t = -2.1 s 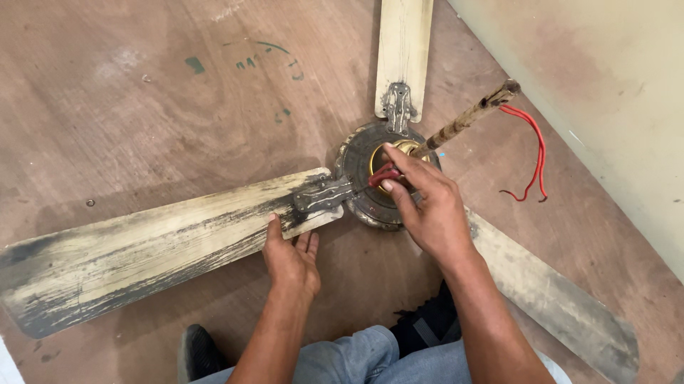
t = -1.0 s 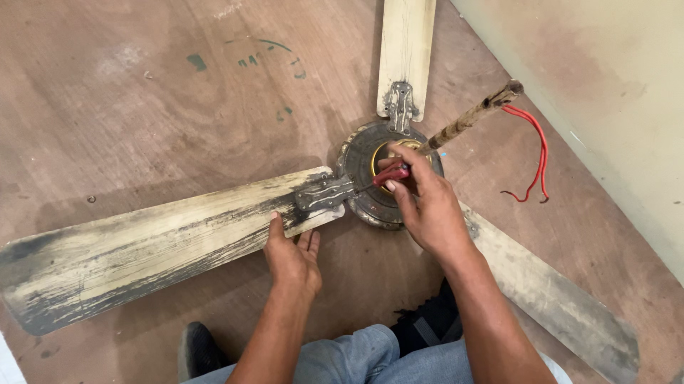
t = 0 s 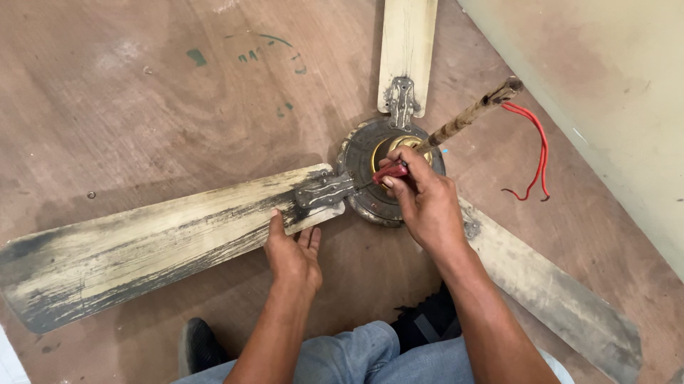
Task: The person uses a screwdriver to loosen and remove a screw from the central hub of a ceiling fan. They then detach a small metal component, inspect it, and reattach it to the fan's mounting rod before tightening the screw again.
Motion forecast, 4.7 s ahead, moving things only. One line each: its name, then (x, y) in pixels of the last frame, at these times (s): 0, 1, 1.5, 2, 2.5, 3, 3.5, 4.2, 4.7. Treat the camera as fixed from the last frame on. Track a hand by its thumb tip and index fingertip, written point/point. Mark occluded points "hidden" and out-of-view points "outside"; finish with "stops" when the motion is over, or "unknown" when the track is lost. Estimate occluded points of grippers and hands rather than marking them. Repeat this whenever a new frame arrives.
red-handled screwdriver: (384, 173) (382, 175) (384, 173) (394, 168) (399, 158) (400, 157) (396, 161) (395, 163) (389, 166)
left hand: (274, 211)/(280, 212) (275, 211)/(280, 211) (276, 213)/(276, 213) (276, 210)/(275, 214) (275, 211)/(270, 215) (276, 212)/(267, 223) (276, 211)/(269, 221) (275, 212)/(269, 222) (276, 211)/(273, 218)
right hand: (394, 179)/(392, 151) (392, 182)/(389, 154) (391, 178)/(393, 145) (405, 171)/(423, 140) (415, 165)/(428, 146) (417, 165)/(433, 133) (413, 166)/(412, 137) (412, 164)/(424, 136) (406, 169)/(417, 144)

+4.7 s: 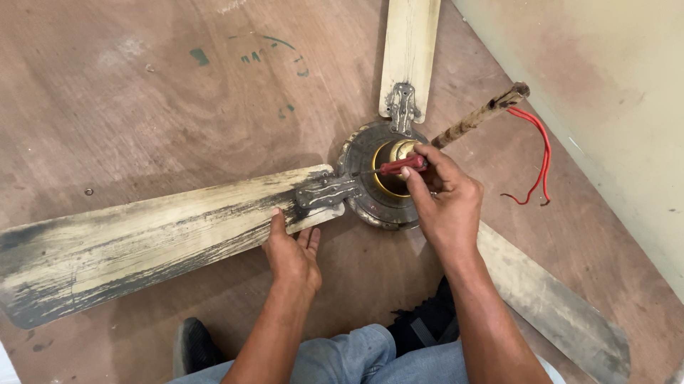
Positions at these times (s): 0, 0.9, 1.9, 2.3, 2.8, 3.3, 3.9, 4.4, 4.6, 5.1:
red-handled screwdriver: (391, 167) (383, 166) (381, 157) (384, 156) (383, 156) (385, 156) (382, 156) stops
right hand: (408, 170)/(419, 146) (399, 172)/(401, 137) (389, 157)/(405, 125) (398, 160)/(403, 124) (401, 156)/(402, 129) (399, 155)/(399, 127) (391, 162)/(398, 124) stops

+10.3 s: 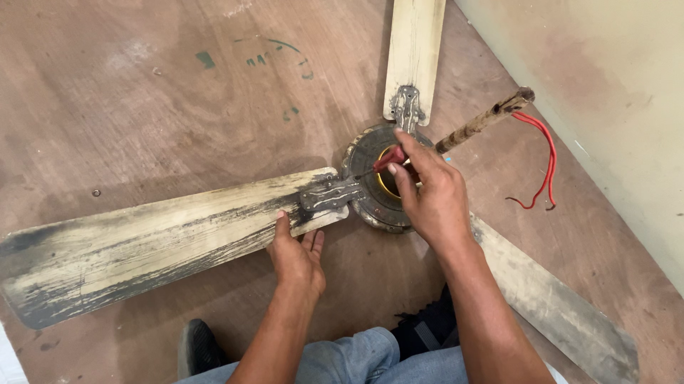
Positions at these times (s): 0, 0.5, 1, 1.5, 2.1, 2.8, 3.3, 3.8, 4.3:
right hand: (392, 167)/(398, 129) (389, 169)/(391, 129) (390, 167)/(397, 124) (393, 165)/(400, 117) (393, 168)/(402, 122) (390, 168)/(403, 133) (394, 168)/(394, 136) (391, 168)/(387, 143) (384, 165)/(387, 139)

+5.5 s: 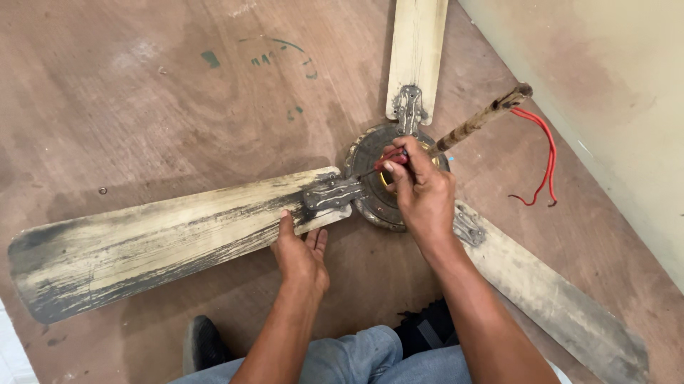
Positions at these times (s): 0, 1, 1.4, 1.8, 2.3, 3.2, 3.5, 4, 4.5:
red-handled screwdriver: (384, 162) (491, 224) (490, 230) (474, 231) (358, 276) (349, 285) stops
small dark metal shackle clamp: hidden hidden hidden hidden hidden (600, 371) (472, 266) (407, 215) (420, 209)
left hand: (286, 213)/(282, 221) (281, 224)/(288, 222) (263, 239)/(275, 234) (307, 250)/(312, 243) (363, 284)/(364, 265) (412, 290)/(398, 267) (401, 263)/(407, 234) (402, 217)/(401, 196) (414, 212)/(416, 193)
right hand: (389, 161)/(392, 137) (498, 216)/(505, 205) (491, 224)/(501, 217) (471, 232)/(483, 218) (422, 253)/(429, 239) (585, 373)/(605, 357) (484, 285)/(471, 250) (423, 223)/(410, 204) (438, 205)/(426, 193)

